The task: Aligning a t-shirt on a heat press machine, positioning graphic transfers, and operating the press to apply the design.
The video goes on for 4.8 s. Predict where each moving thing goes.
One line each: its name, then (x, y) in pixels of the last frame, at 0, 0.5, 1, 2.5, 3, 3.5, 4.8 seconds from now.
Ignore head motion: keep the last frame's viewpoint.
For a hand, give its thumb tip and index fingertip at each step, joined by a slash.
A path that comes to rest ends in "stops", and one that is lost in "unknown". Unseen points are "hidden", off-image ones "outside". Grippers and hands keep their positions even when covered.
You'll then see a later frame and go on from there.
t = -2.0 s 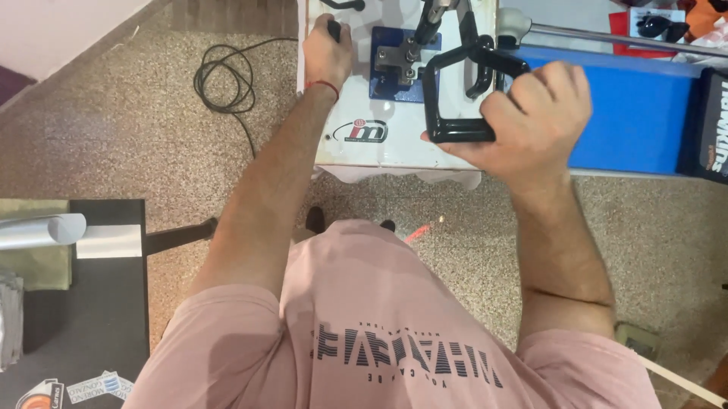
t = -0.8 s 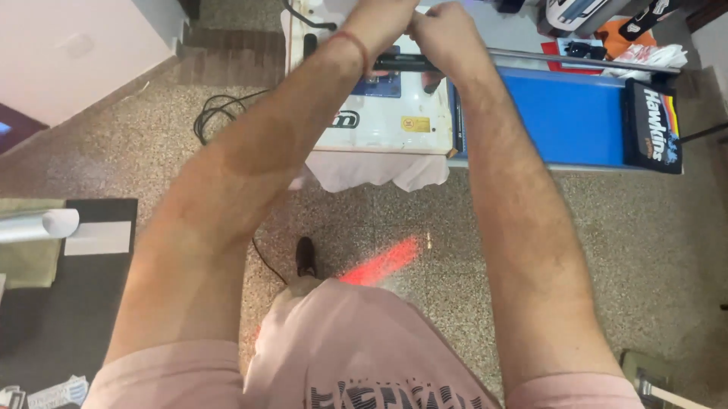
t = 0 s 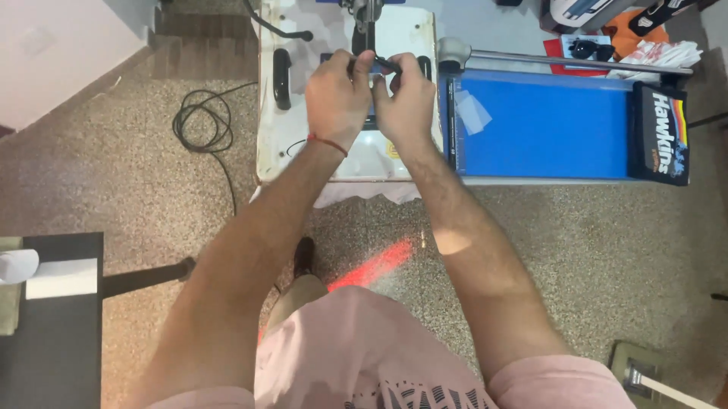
translucent backing film pieces: (472, 111) (472, 111) (467, 111) (475, 146) (465, 163) (379, 216) outside
left hand: (368, 53)/(356, 76) (361, 58)/(351, 57) (360, 63)/(348, 67) (467, 139)/(450, 109) (449, 182)/(438, 163) (360, 241)/(356, 237) outside
right hand: (380, 77)/(387, 66) (383, 65)/(385, 37) (459, 124)/(481, 108) (469, 152)/(496, 150) (457, 162)/(458, 163) (396, 195)/(393, 189) outside

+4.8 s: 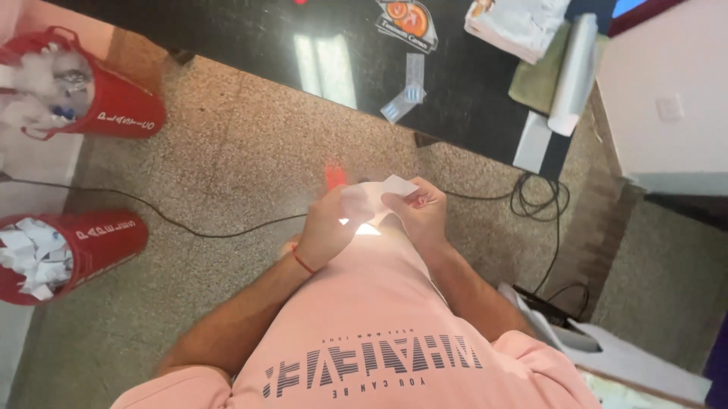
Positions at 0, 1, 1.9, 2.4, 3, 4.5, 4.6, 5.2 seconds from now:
translucent backing film pieces: (379, 195) (75, 133) outside outside outside hidden hidden hidden
left hand: (373, 212)/(361, 195) (34, 152)/(38, 149) outside outside outside (242, 63)/(250, 48) (262, 61)/(266, 44) (305, 74)/(325, 46)
right hand: (381, 197)/(394, 195) (101, 119)/(109, 114) outside outside/(2, 39) outside (324, 104)/(332, 93) (324, 85)/(342, 71) (374, 102)/(395, 73)

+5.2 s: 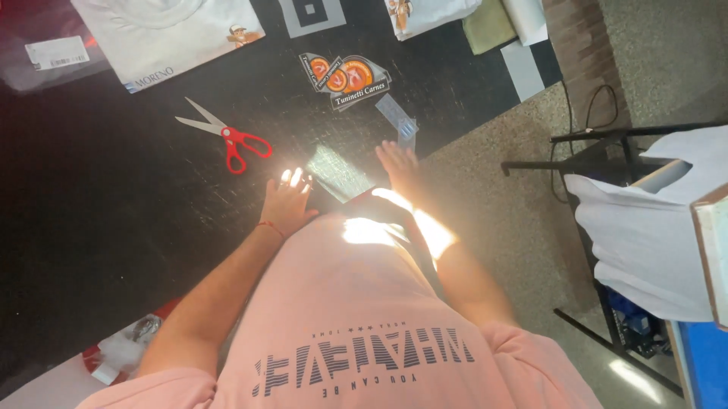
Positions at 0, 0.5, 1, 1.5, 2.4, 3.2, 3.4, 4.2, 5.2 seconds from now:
small blue logo transfers: (400, 122) (398, 136) (380, 117) (362, 148) (341, 154) (330, 149) (326, 149) (336, 145) (336, 145)
clear plastic pouch with barcode label: (55, 51) (55, 51) (55, 51) (55, 51) hidden (32, 46) (29, 45) (285, 163) (682, 331)
left hand: (319, 212)/(310, 178) (352, 178)/(340, 157) (389, 132)/(375, 123) (345, 165)/(339, 144) (329, 163)/(316, 145) (30, 82)/(16, 103) (9, 91)/(16, 92) (216, 154)/(214, 161) (673, 285)/(666, 284)
right hand: (380, 180)/(376, 147) (414, 164)/(402, 140) (389, 148)/(391, 141) (377, 138)/(377, 131) (351, 146)/(349, 127) (328, 145)/(332, 120) (320, 157)/(329, 131) (397, 211)/(402, 189) (573, 318)/(589, 305)

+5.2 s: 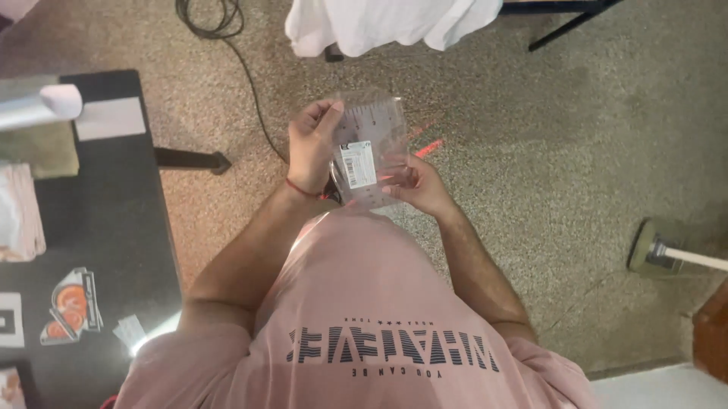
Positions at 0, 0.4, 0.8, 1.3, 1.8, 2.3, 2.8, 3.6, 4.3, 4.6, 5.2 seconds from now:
clear plastic pouch with barcode label: (369, 153) outside outside outside outside outside outside outside outside outside outside
left hand: (339, 107)/(345, 105) (425, 23)/(428, 13) outside outside outside outside outside outside outside outside outside
right hand: (383, 192)/(385, 160) (439, 144)/(443, 133) (530, 105)/(535, 96) (607, 30)/(614, 20) outside outside outside outside outside outside outside

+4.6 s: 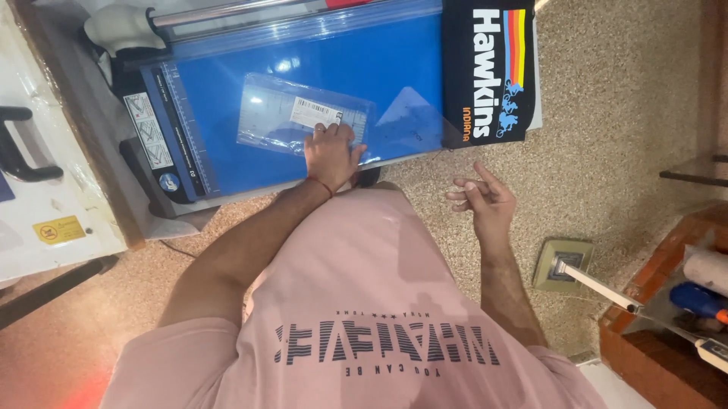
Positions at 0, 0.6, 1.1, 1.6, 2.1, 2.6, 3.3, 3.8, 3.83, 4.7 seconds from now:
clear plastic set square: (412, 134) (405, 143) (406, 140) (400, 145) (404, 139) (405, 142) (401, 149) (404, 152) (404, 152) (415, 155)
left hand: (363, 148)/(350, 142) (359, 142)/(351, 143) (358, 141)/(352, 144) (357, 142)/(353, 144) (358, 144)/(353, 146) (357, 143)/(351, 146) (358, 145)/(353, 146) (358, 141)/(367, 121) (357, 140)/(366, 122) (359, 140)/(365, 131)
right hand: (469, 186)/(478, 163) (450, 191)/(457, 169) (449, 194)/(460, 173) (444, 198)/(455, 176) (448, 193)/(459, 172) (447, 197)/(459, 175) (453, 194)/(457, 171) (446, 192)/(447, 170) (446, 191)/(448, 169) (456, 181)/(458, 159)

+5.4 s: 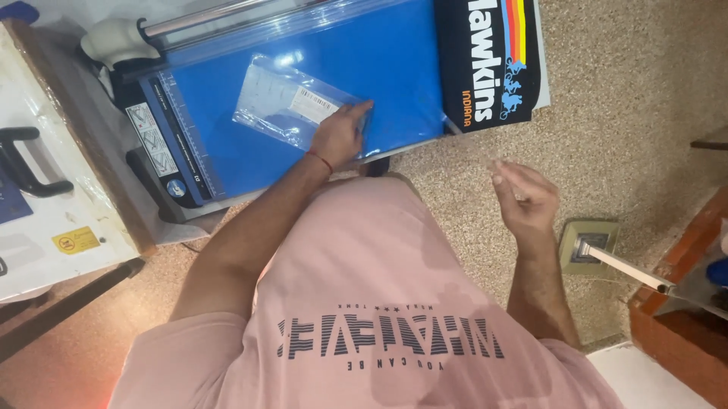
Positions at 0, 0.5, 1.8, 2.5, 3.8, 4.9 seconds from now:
clear plastic pouch with barcode label: (300, 106) (300, 100) (299, 104) (312, 99) (327, 112) (355, 105)
clear plastic set square: (464, 148) (407, 93) (392, 141) (409, 131) (387, 127) hidden
left hand: (358, 129)/(373, 103) (355, 129)/(365, 123) (349, 117)/(354, 112) (364, 129)/(366, 125) (379, 140)/(380, 140) (342, 100)/(344, 91)
right hand: (488, 176)/(487, 164) (469, 153)/(503, 130) (433, 182)/(438, 162) (417, 161)/(420, 140) (393, 135)/(389, 126) (380, 106)/(364, 83)

